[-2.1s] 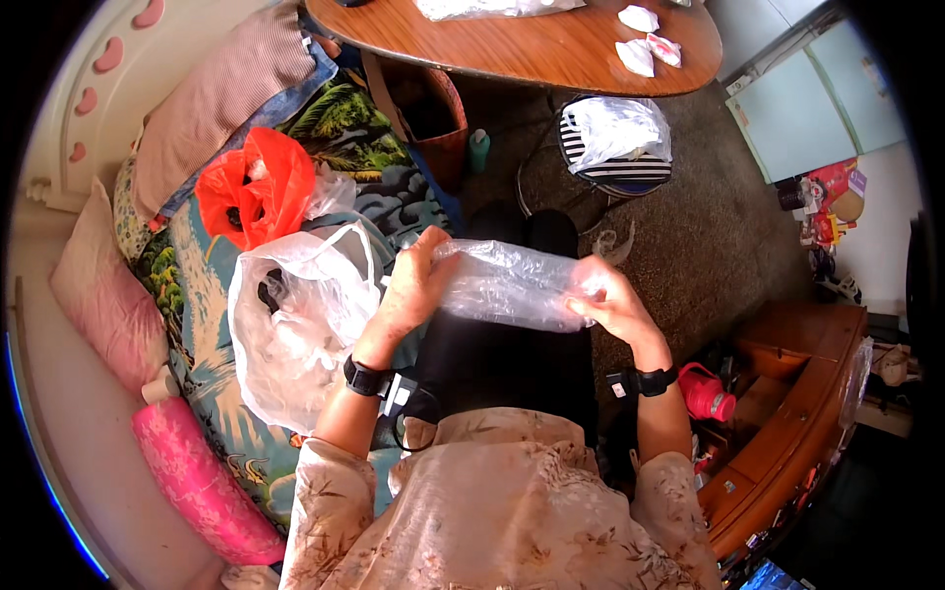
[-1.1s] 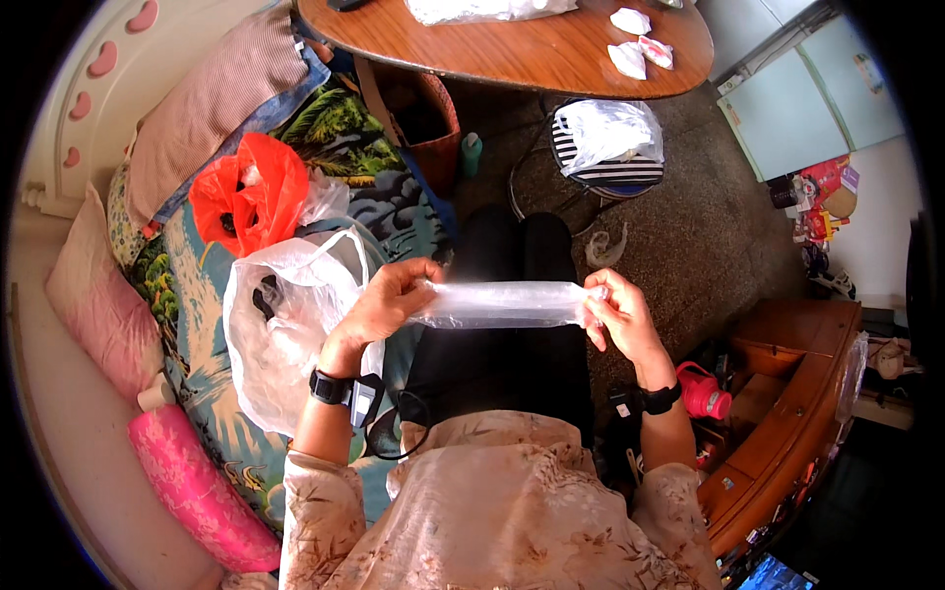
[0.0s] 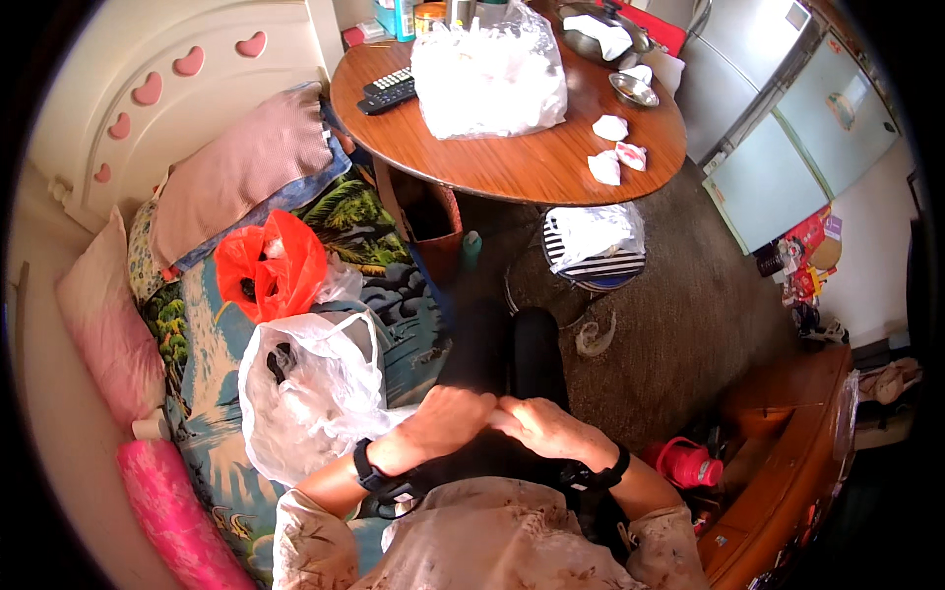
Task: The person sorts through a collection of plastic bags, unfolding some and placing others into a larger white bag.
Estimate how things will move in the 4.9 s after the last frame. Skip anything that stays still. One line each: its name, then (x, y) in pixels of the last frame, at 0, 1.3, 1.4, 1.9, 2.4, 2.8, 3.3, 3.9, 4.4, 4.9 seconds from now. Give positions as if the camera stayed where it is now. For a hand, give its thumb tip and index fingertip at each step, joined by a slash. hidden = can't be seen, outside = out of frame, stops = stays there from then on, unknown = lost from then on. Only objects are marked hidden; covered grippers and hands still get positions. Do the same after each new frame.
clear plastic bag: (499, 419) (499, 377) (502, 376) (494, 376) (490, 339) (497, 355) (500, 349) (545, 161) (554, 175) (554, 175)
left hand: (481, 404)/(478, 398) (506, 360)/(499, 363) (505, 357)/(498, 359) (484, 349)/(475, 330) (494, 376)/(493, 358) (487, 371)/(484, 360) (487, 371)/(480, 362) (403, 362)/(396, 335) (270, 408)/(276, 398) (294, 410)/(283, 397)
right hand: (497, 423)/(494, 410) (520, 377)/(515, 377) (514, 385)/(514, 376) (515, 376)/(510, 370) (510, 366)/(510, 358) (519, 371)/(516, 355) (514, 367)/(510, 357) (582, 178)/(585, 157) (358, 380)/(344, 377) (322, 398)/(329, 395)

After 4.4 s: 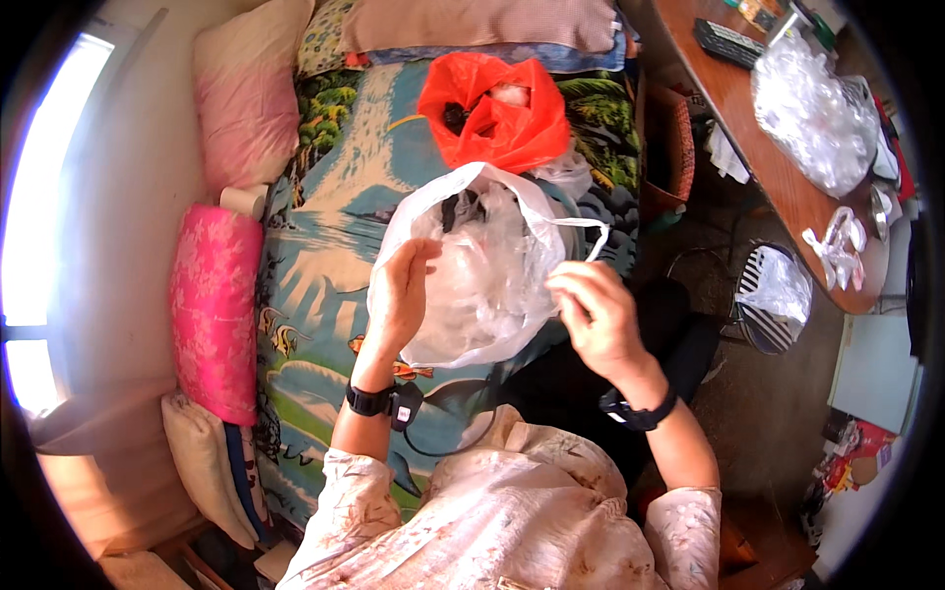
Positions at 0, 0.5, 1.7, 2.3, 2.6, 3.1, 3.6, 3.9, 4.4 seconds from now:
clear plastic bag: hidden (466, 269) (667, 284) (624, 360) (618, 361) (625, 380) (623, 384) (620, 373) (651, 380)
left hand: (425, 254)/(438, 246) (445, 267)/(440, 246) (581, 280)/(609, 273) (594, 345)/(593, 332) (587, 349)/(585, 328) (569, 342)/(563, 330) (639, 362)/(655, 349) (659, 333)/(658, 331) (643, 295)/(635, 295)
right hand: (566, 291)/(558, 280) (485, 272)/(490, 272) (762, 377)/(778, 337) (669, 449)/(676, 437) (659, 387)/(665, 365) (712, 394)/(728, 367) (651, 380)/(675, 347) (663, 382)/(678, 367) (703, 395)/(696, 395)

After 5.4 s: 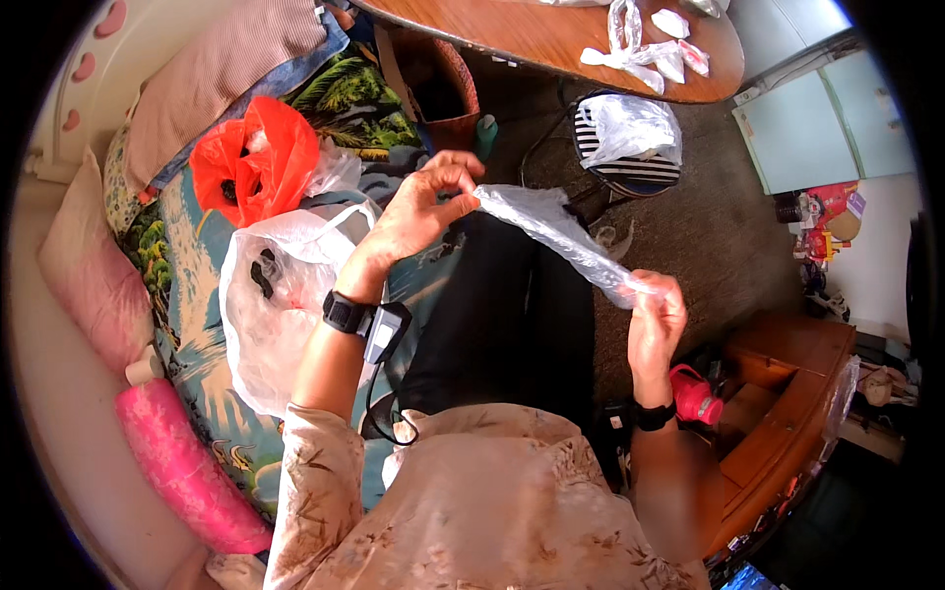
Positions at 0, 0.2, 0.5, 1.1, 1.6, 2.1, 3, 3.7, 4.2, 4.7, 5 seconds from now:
clear plastic bag: (554, 236) (566, 235) (564, 234) (542, 222) (560, 242) (538, 246) (520, 276) (519, 278) (551, 292) (529, 319) (519, 302)
left hand: (476, 191)/(470, 196) (485, 171)/(483, 175) (506, 140)/(504, 138) (396, 69)/(377, 67) (516, 220)/(519, 218) (481, 259)/(465, 188) (435, 243)/(447, 245) (423, 271)/(437, 274) (532, 274)/(529, 264) (514, 304)/(514, 295) (492, 288)/(500, 263)
right hand: (643, 289)/(642, 283) (673, 288)/(671, 269) (665, 247)/(661, 203) (616, 192)/(606, 197) (629, 224)/(613, 232) (612, 253)/(622, 219) (647, 257)/(627, 264) (623, 276)/(613, 284) (594, 307)/(587, 311) (541, 336)/(543, 348) (582, 315)/(585, 346)

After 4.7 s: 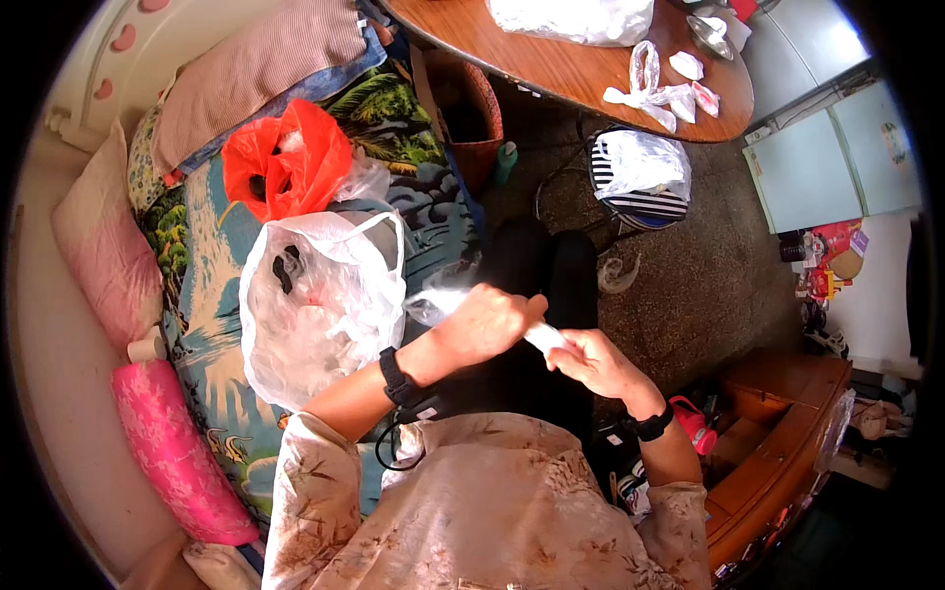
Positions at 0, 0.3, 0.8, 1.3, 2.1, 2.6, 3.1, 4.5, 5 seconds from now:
clear plastic bag: (537, 333) (530, 316) (568, 319) (544, 327) (534, 337) (537, 280) (535, 249) (582, 287) (581, 269)
left hand: (525, 319)/(525, 311) (505, 302)/(514, 279) (550, 338)/(552, 334) (563, 322)/(562, 319) (549, 287)/(543, 285) (491, 273)/(499, 244) (556, 316)/(559, 300) (553, 308)/(553, 291) (538, 288)/(533, 286)
right hand: (548, 349)/(549, 361) (588, 331)/(589, 359) (611, 291)/(577, 303) (576, 315)/(560, 328) (564, 311)/(563, 291) (575, 298)/(575, 289) (564, 297)/(568, 284) (581, 313)/(579, 296) (614, 288)/(614, 284)

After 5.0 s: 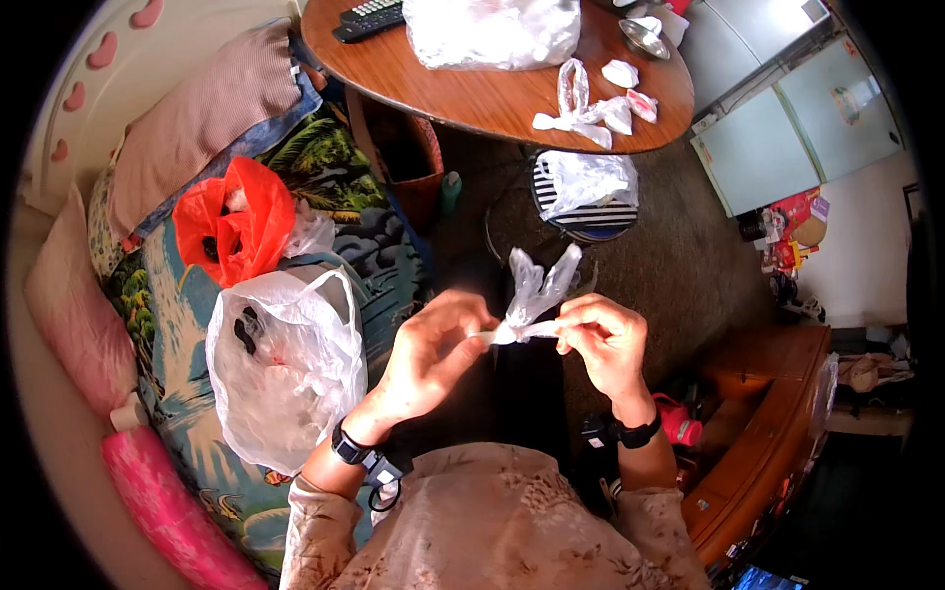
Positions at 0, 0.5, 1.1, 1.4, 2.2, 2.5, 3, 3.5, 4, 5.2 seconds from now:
clear plastic bag: (529, 302) (639, 59) (601, 79) stops
clear plastic bag: hidden hidden (291, 363) (252, 375) (284, 404) (259, 390) (340, 357) (459, 349) (448, 329) (439, 342)
left hand: (483, 335)/(478, 333) (399, 382)/(396, 364) (275, 347)/(275, 349) (240, 378)/(243, 362) (266, 416)/(259, 409) (233, 383)/(240, 370) (260, 344)/(255, 335) (424, 347)/(396, 302) (382, 301)/(384, 290) (383, 308)/(395, 305)
right hand: (562, 320)/(560, 317) (677, 88)/(691, 70) (334, 369)/(318, 350) (293, 376)/(286, 327) (302, 322)/(286, 276) (291, 403)/(270, 335) (417, 302)/(410, 313) (481, 307)/(480, 311) (496, 359)/(496, 319) (491, 340)/(487, 291)

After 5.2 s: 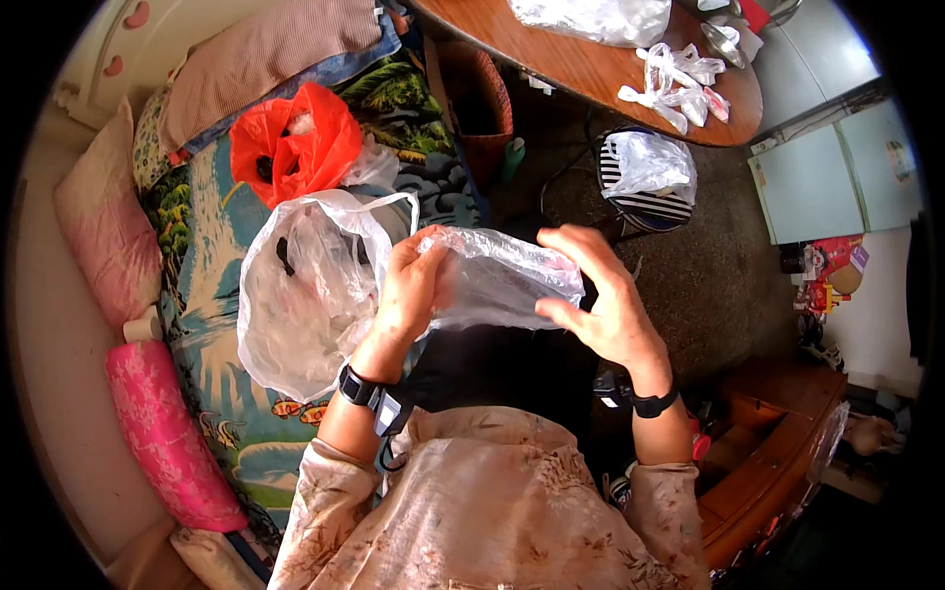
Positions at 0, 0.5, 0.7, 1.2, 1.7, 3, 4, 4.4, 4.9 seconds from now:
clear plastic bag: (499, 280) (525, 252) (531, 267) (507, 278) (483, 304) (519, 309) (514, 300) (454, 315) (512, 297)
left hand: (445, 238)/(458, 237) (420, 242)/(441, 223) (504, 295)/(502, 284) (466, 300)/(460, 297) (470, 296)/(459, 298) (453, 277)/(466, 277) (496, 304)/(516, 230) (514, 307)/(511, 300) (501, 294)/(489, 310)
right hand: (554, 286)/(560, 235) (605, 213)/(587, 213) (608, 216)/(586, 212) (566, 290)/(565, 293) (534, 297)/(535, 301) (604, 308)/(599, 316) (576, 329)/(566, 332) (527, 325)/(528, 296) (579, 281)/(558, 315)

